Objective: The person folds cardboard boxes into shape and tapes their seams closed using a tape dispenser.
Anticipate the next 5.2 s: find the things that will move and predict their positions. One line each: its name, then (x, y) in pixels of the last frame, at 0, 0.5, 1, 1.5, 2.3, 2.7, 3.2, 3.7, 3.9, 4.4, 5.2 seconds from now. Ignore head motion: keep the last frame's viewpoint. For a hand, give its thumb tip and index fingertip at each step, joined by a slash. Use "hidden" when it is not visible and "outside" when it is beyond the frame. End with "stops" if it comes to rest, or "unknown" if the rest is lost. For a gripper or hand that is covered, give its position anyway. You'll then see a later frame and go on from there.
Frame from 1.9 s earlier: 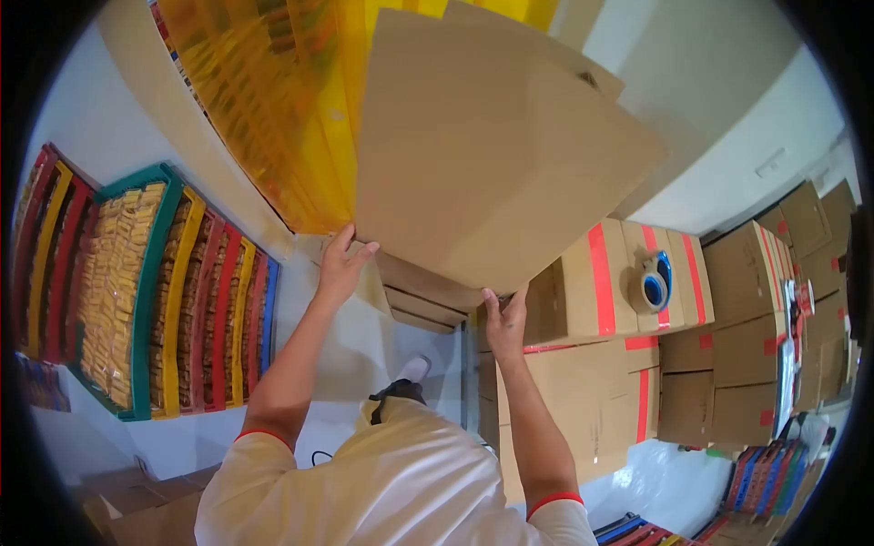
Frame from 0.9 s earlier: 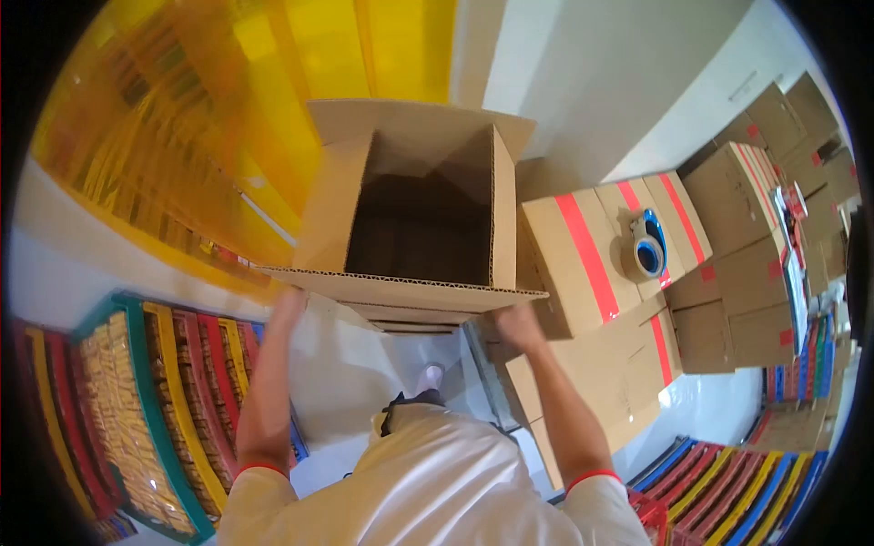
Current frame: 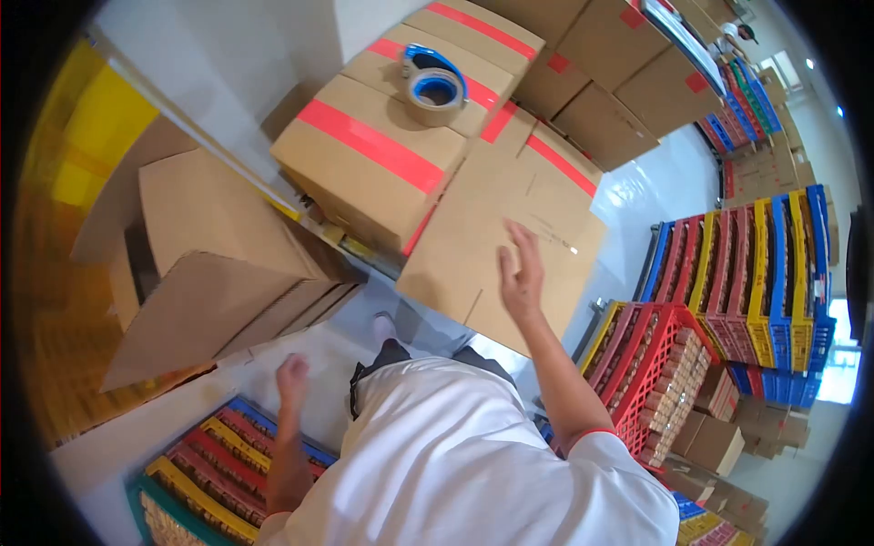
brown cardboard box: (494, 246) (530, 258) (569, 263) (636, 243) (671, 223) (674, 209) (612, 220) (646, 240) (652, 245) (649, 242) (613, 235)
left hand: (305, 360)/(304, 358) (464, 340)/(494, 307) (494, 330)/(527, 302) (648, 181)/(683, 187) (659, 270)/(639, 274) (632, 216)/(608, 229) (614, 151)/(601, 111) (598, 159)/(581, 118) (618, 233)/(594, 210) (614, 236)/(629, 173) (573, 163)/(545, 132)
right hand: (503, 250)/(508, 222) (564, 309)/(573, 300) (607, 284)/(612, 275) (724, 259)/(703, 252) (691, 176)/(692, 176) (681, 258)/(674, 255) (594, 223)/(599, 241) (635, 209)/(675, 170) (618, 215)/(650, 171) (668, 218)/(665, 196) (650, 270)/(655, 237)

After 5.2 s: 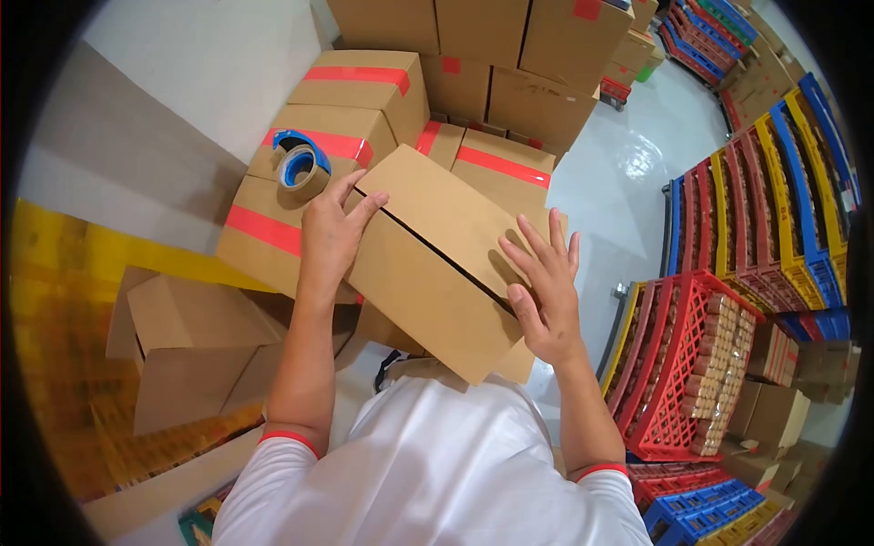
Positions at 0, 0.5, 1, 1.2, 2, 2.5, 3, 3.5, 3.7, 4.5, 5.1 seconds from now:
brown cardboard box: (440, 259) (436, 263) (435, 265) (446, 262) (407, 292) (431, 276) (424, 263) (424, 263) (424, 263) (413, 272) (408, 273)
blue tape dispenser: (300, 161) (300, 161) (300, 161) (300, 161) (291, 163) (310, 152) (503, 300) (455, 272) (455, 270) (369, 221) (351, 213)
left hand: (384, 196)/(361, 175) (385, 200)/(356, 186) (388, 199)/(370, 178) (381, 197)/(360, 170) (381, 224)/(376, 186) (390, 213)/(356, 177) (406, 218)/(383, 194) (350, 179)/(357, 210) (329, 182)/(348, 227) (349, 167)/(338, 198) (329, 191)/(364, 183)
right hand: (514, 283)/(509, 239) (507, 300)/(486, 247) (507, 298)/(488, 244) (527, 275)/(523, 221) (304, 163)/(313, 140) (338, 147)/(363, 75) (500, 337)/(498, 286) (474, 313)/(458, 247) (469, 308)/(459, 246) (407, 250)/(389, 191) (376, 233)/(371, 186)

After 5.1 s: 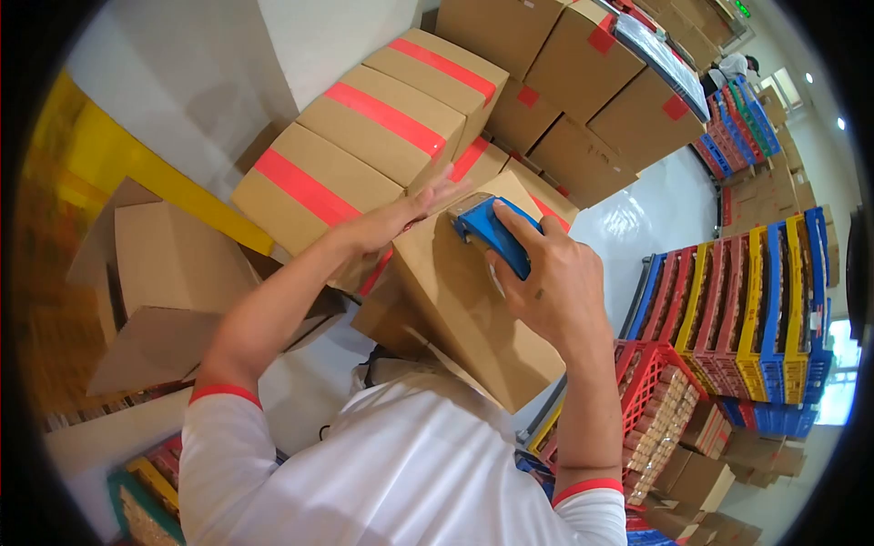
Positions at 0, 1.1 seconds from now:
brown cardboard box: (471, 293) (530, 299)
blue tape dispenser: (494, 235) (577, 394)
left hand: (439, 189)/(455, 189) (519, 370)/(550, 292)
right hand: (497, 258)/(506, 210) (574, 419)/(592, 383)

